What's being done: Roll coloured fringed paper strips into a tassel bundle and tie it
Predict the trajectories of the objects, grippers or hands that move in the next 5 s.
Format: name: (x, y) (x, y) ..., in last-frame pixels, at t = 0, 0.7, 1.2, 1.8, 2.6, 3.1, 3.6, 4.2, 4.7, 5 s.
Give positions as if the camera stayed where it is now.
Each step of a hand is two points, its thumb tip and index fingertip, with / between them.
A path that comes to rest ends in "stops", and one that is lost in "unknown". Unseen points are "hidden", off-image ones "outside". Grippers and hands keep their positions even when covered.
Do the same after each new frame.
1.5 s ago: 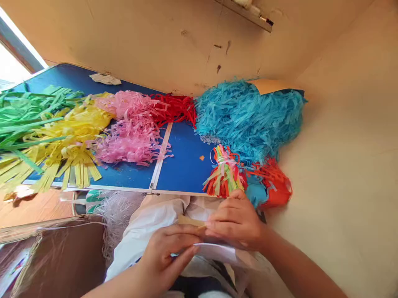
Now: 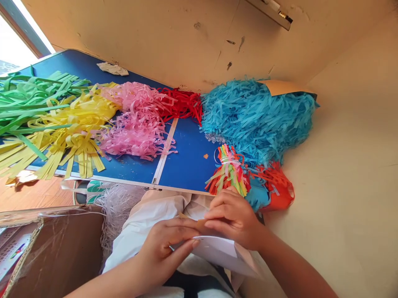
white printed tassel packet: (223, 255) (217, 235) (223, 215) (227, 214) (213, 217) (216, 229) (193, 205) (195, 161) (177, 153) (179, 152)
orange card sheet: (197, 223) (225, 207) (218, 193) (218, 192) (214, 188) (222, 204) (188, 171) (174, 110) stops
multicoloured tied tassel bundle: (228, 172) (228, 172) (228, 172) (228, 172) (228, 172) (228, 172) (228, 172) (228, 172) (225, 164) (217, 167)
left hand: (198, 240)/(210, 244) (190, 208)/(194, 215) (190, 207)/(193, 209) (192, 210)/(194, 215) (189, 209)/(191, 210) (188, 210)/(192, 210) (128, 194)/(132, 181) (158, 112)/(152, 99) (181, 178)/(190, 170) (175, 173)/(186, 166)
right hand: (206, 223)/(206, 219) (257, 195)/(259, 191) (199, 221)/(198, 222) (203, 216)/(201, 215) (214, 210)/(224, 211) (245, 230)/(243, 211) unknown

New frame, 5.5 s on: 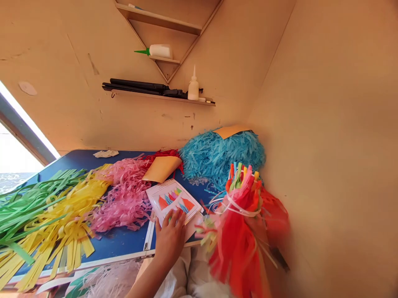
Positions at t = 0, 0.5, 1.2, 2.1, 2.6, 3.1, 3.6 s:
white printed tassel packet: (174, 204) (178, 202) (183, 202) (191, 209) (202, 248) (185, 234) (195, 248)
multicoloured tied tassel bundle: (238, 228) (198, 240) (212, 260) hidden hidden (216, 220) (200, 222)
left hand: (180, 226)/(186, 215) (180, 226)/(188, 209) (188, 224)/(193, 214) (195, 233)/(202, 222) (181, 210)/(178, 213) (159, 232)/(162, 224) (179, 261)/(176, 243)
right hand: (239, 207)/(240, 195) (209, 249)/(202, 234) (198, 241)/(196, 223) unknown

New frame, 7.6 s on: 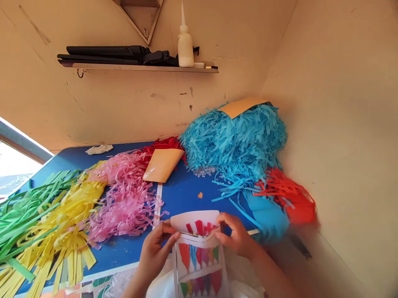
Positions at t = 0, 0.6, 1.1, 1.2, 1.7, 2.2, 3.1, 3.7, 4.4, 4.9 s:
white printed tassel packet: (199, 261) (198, 253) (200, 254) (199, 256) (199, 256) (199, 259) (205, 258) (214, 262) (209, 260) (212, 255)
left hand: (177, 233)/(176, 236) (178, 223)/(175, 213) (184, 229)/(186, 231) (185, 225)/(185, 229) (186, 221)/(186, 217) (189, 225)/(190, 224) (207, 226)/(196, 226) (214, 228)/(217, 216) (209, 237)/(212, 225) (209, 239)/(205, 223)
right hand: (218, 233)/(217, 229) (214, 224)/(211, 202) (211, 224)/(208, 225) (209, 220)/(208, 223) (206, 220)/(203, 220) (196, 220)/(199, 228) (207, 223)/(206, 217) (216, 238)/(217, 234) (219, 241)/(223, 233) (225, 238)/(221, 227)

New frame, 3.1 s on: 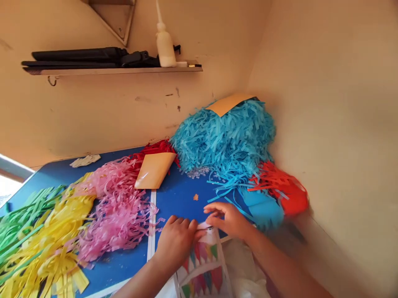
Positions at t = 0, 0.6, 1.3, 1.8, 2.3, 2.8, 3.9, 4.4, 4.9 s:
white printed tassel packet: (203, 265) (213, 267) (207, 267) (210, 261) (196, 257) (185, 247) stops
orange card sheet: (154, 171) (154, 171) (154, 171) (154, 171) (154, 171) (154, 172) (169, 177) (178, 174) (175, 183)
left hand: (204, 230)/(193, 232) (211, 231)/(213, 218) (206, 243)/(208, 229) (206, 244)/(202, 227) (193, 233)/(192, 219) (171, 224)/(176, 215) (137, 200)/(145, 194) (125, 196)/(135, 191) (150, 189)/(156, 185)
right hand: (203, 228)/(202, 221) (214, 241)/(215, 237) (217, 245)/(220, 236) (222, 241)/(217, 230) (217, 215)/(214, 203) (169, 166)/(167, 155) (173, 157)/(176, 155) (185, 184)/(175, 188) (167, 213)/(155, 215)

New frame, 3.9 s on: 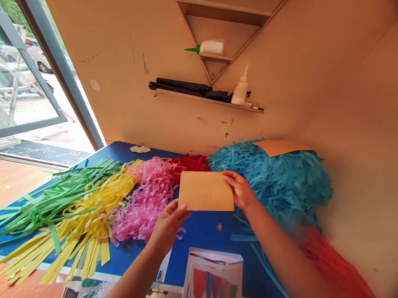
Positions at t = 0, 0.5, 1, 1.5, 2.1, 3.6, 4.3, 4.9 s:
white printed tassel packet: (213, 277) (213, 277) (213, 277) (213, 277) (213, 277) (222, 291) outside outside
orange card sheet: (206, 191) (214, 192) (210, 200) (210, 200) (215, 224) (197, 211) stops
left hand: (185, 202)/(187, 198) (176, 193)/(178, 191) (201, 198)/(203, 196) (201, 203)/(198, 190) (209, 198)/(211, 200) (224, 273)/(225, 254) outside outside
right hand: (224, 177)/(222, 175) (231, 207)/(222, 207) (214, 230)/(207, 226) (230, 182)/(227, 187) (225, 194)/(221, 196) (237, 277)/(249, 239) outside/(281, 283) outside

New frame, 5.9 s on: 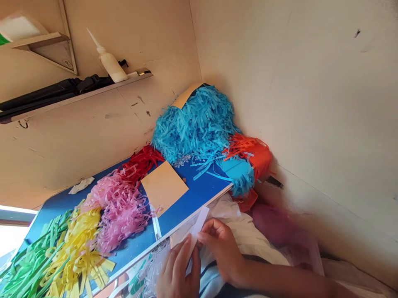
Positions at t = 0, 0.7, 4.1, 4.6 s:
white printed tassel packet: (195, 229) (195, 228) outside outside
right hand: (195, 235)/(202, 235) (198, 236)/(205, 227) unknown

